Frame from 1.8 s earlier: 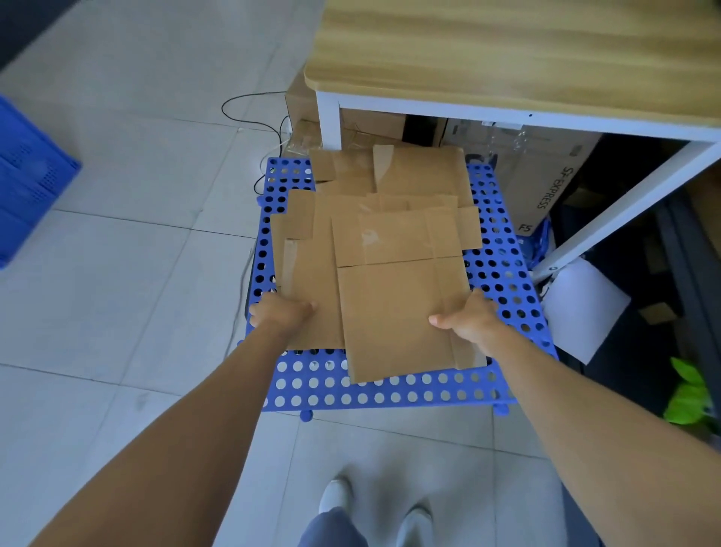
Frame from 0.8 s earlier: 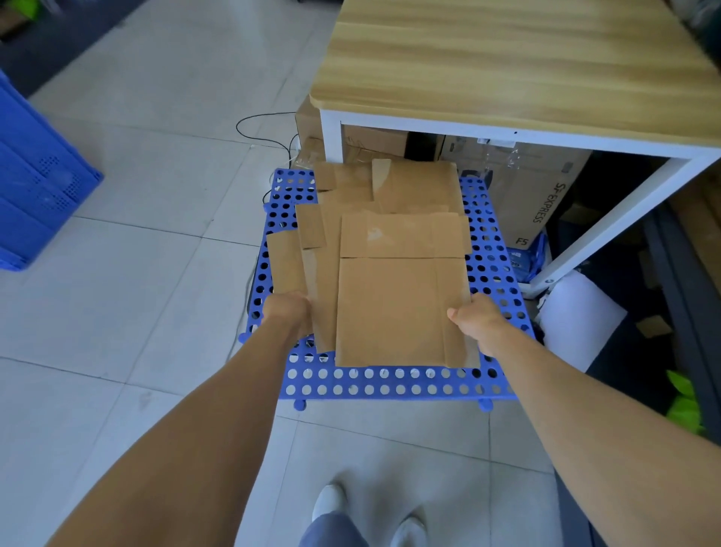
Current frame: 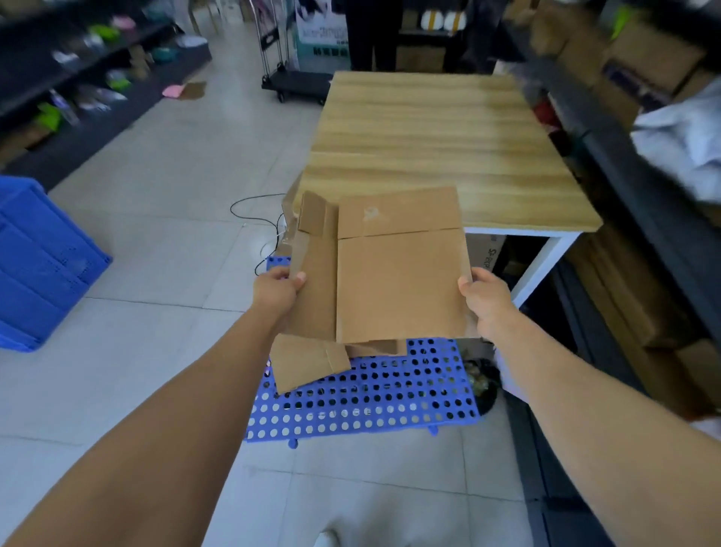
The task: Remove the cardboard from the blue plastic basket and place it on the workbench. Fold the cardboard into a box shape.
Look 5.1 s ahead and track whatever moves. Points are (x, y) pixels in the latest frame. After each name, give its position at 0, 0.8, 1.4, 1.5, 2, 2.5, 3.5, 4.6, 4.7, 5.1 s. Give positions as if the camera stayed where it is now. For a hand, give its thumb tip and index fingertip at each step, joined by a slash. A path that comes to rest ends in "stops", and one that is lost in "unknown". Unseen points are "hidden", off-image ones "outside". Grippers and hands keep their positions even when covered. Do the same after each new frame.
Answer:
brown cardboard box: (402, 266) outside hidden hidden hidden hidden hidden hidden hidden hidden
brown cardboard box: (318, 271) outside hidden hidden outside outside outside stops
left hand: (304, 273)/(302, 275) (708, 256)/(716, 249) unknown
right hand: (464, 277)/(457, 270) outside unknown

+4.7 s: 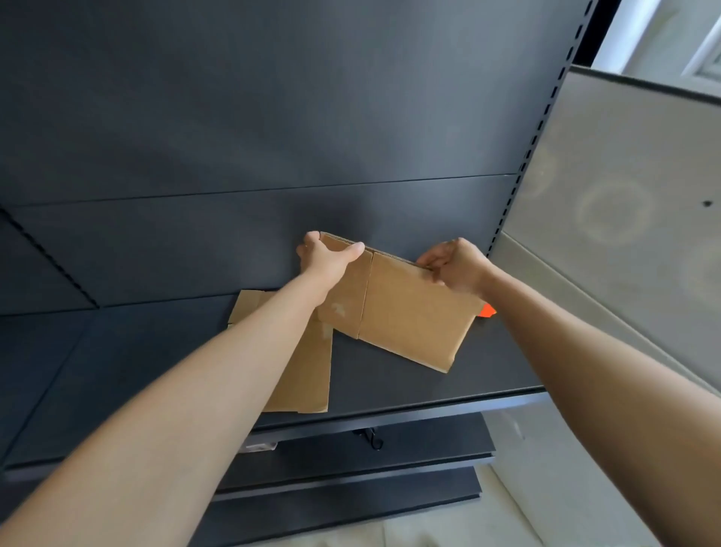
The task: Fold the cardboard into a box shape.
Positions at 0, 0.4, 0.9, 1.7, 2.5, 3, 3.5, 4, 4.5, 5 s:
brown cardboard box: (397, 305) (429, 310) (450, 310) (453, 311) (437, 316) (437, 318) (436, 317) (436, 316) (431, 317) (428, 327)
left hand: (359, 242)/(318, 231) (369, 257)/(329, 253) (389, 261)/(358, 259) (400, 264)/(353, 256) (379, 288)/(364, 254) (387, 294)/(366, 254) (385, 301)/(381, 270) (390, 303)/(376, 264) (396, 306)/(379, 264) (400, 291)/(377, 263)
right hand: (435, 278)/(416, 268) (448, 259)/(458, 263) (469, 255)/(492, 271) (459, 271)/(476, 289) (470, 254)/(469, 276) (477, 268)/(461, 287) (475, 273)/(472, 293) (474, 271)/(474, 297) (446, 294)/(450, 296) (460, 296)/(457, 295)

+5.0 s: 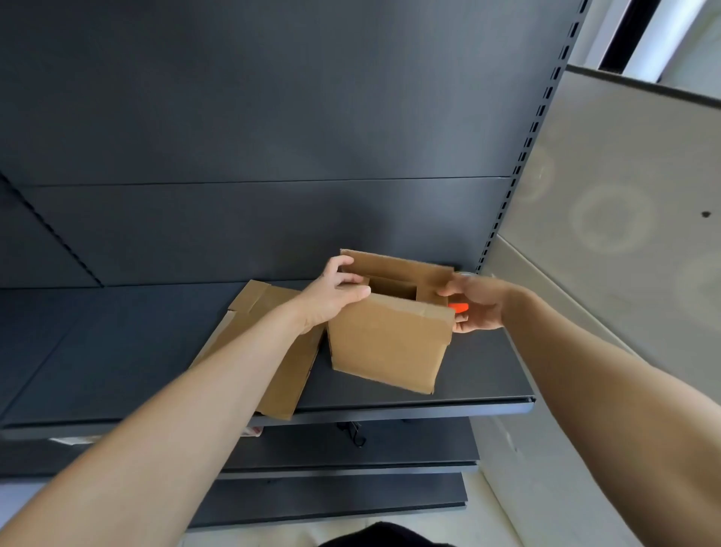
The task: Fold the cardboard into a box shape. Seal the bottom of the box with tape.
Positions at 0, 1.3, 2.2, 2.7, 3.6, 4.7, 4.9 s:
orange tape dispenser with yellowish tape roll: (460, 306) (460, 306) (479, 277) (504, 229) (408, 259) (370, 262) (369, 272)
left hand: (372, 287)/(355, 259) (368, 288)/(372, 282) (395, 296)/(403, 280) (394, 298)/(402, 283) (377, 221)/(386, 247) (366, 268)/(371, 275) (346, 271)/(347, 271)
right hand: (436, 297)/(433, 296) (416, 313)/(405, 287) (456, 313)/(460, 279) (463, 246)/(457, 245) (451, 247)/(436, 259) (415, 241)/(420, 256) (419, 243)/(427, 260)

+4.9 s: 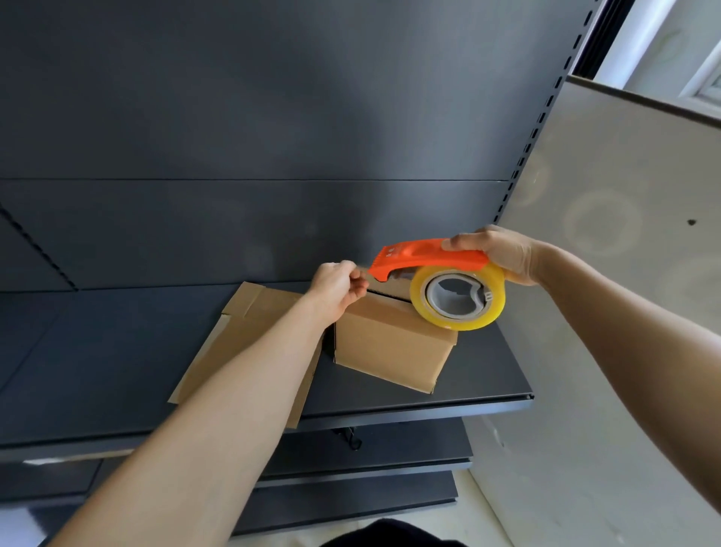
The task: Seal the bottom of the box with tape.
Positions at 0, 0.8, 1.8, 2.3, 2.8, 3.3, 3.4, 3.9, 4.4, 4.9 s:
brown cardboard box: (392, 337) (392, 337) (392, 337) (388, 330) (384, 331) (390, 332) (391, 332) (400, 332) (415, 331) (423, 332)
orange tape dispenser with yellowish tape roll: (445, 281) (427, 277) (421, 276) (419, 277) (418, 278) (424, 277) (424, 276) (449, 278) (522, 294) (576, 296)
left hand: (355, 274)/(358, 274) (315, 267)/(322, 270) (340, 283)/(339, 303) (344, 298)/(340, 307) (323, 281)/(329, 274) (363, 270)/(370, 263) (364, 269)/(370, 262) (368, 269)/(373, 263) (376, 272)/(387, 260) (404, 270)/(387, 256)
right hand: (435, 246)/(441, 263) (406, 245)/(426, 260) (399, 245)/(424, 262) (399, 245)/(427, 260) (397, 243)/(426, 258) (393, 246)/(418, 271) (401, 254)/(414, 268) (433, 259)/(436, 269) (509, 280)/(502, 287) (580, 291)/(557, 292)

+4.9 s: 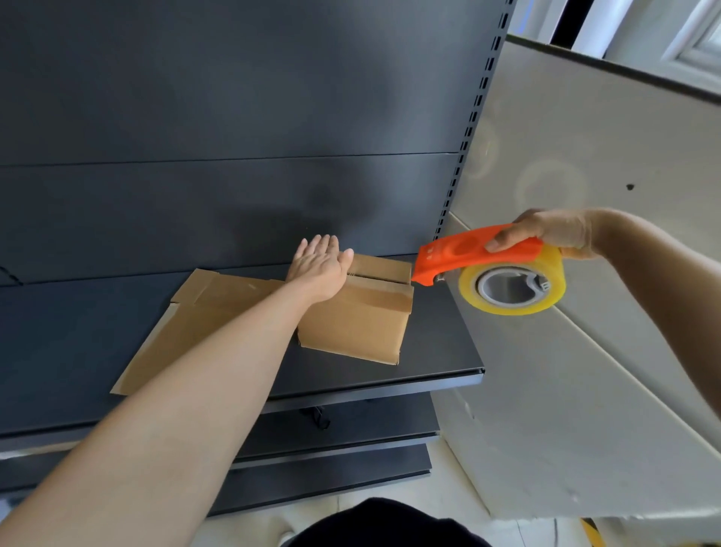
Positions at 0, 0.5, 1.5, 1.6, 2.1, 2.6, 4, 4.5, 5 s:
brown cardboard box: (358, 311) (360, 312) (366, 308) (367, 309) (364, 309) (363, 309) (349, 303) (338, 287) (308, 277)
orange tape dispenser with yellowish tape roll: (498, 268) (518, 296) (506, 303) (511, 300) (488, 308) (441, 282) (453, 292) stops
left hand: (345, 249)/(332, 235) (346, 251)/(331, 234) (419, 280)/(385, 249) (421, 276)/(383, 249) (413, 283)/(384, 248) (415, 282)/(385, 249) (322, 253)/(331, 231) (292, 253)/(300, 262) (262, 274)/(258, 260)
right hand: (495, 263)/(488, 265) (524, 296)/(517, 295) (520, 292)/(508, 298) (529, 287)/(511, 297) (474, 307)/(497, 299) (440, 290)/(455, 280) (399, 270)/(392, 274) (388, 245)/(382, 260) (356, 289)/(355, 284)

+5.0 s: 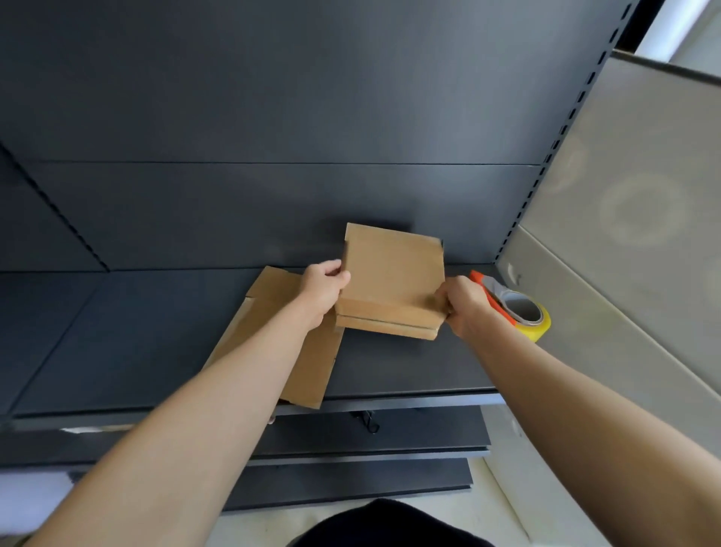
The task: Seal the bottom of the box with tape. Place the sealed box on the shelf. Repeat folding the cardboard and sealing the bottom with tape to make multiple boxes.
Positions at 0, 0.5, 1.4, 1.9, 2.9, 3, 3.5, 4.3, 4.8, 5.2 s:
brown cardboard box: (391, 281) (395, 289) (169, 262) (83, 270) (74, 265) stops
brown cardboard box: (287, 344) (287, 344) (287, 344) (287, 344) (287, 344) (287, 344) (287, 335) (395, 289) (399, 285) (407, 283)
left hand: (348, 275)/(340, 261) (339, 308)/(337, 273) (84, 298)/(79, 283) outside (62, 292)/(70, 271) (113, 289)/(123, 271) (250, 345)/(233, 333) (357, 227)/(316, 216) (369, 217)/(329, 206) (375, 223)/(331, 206)
right hand: (436, 296)/(437, 291) (462, 275)/(447, 298) (221, 251)/(210, 270) (100, 276)/(92, 289) (116, 265)/(145, 264) (161, 264)/(188, 265) (314, 346)/(323, 348) (424, 259)/(396, 248) (404, 245)/(408, 240) (431, 243)/(432, 261)

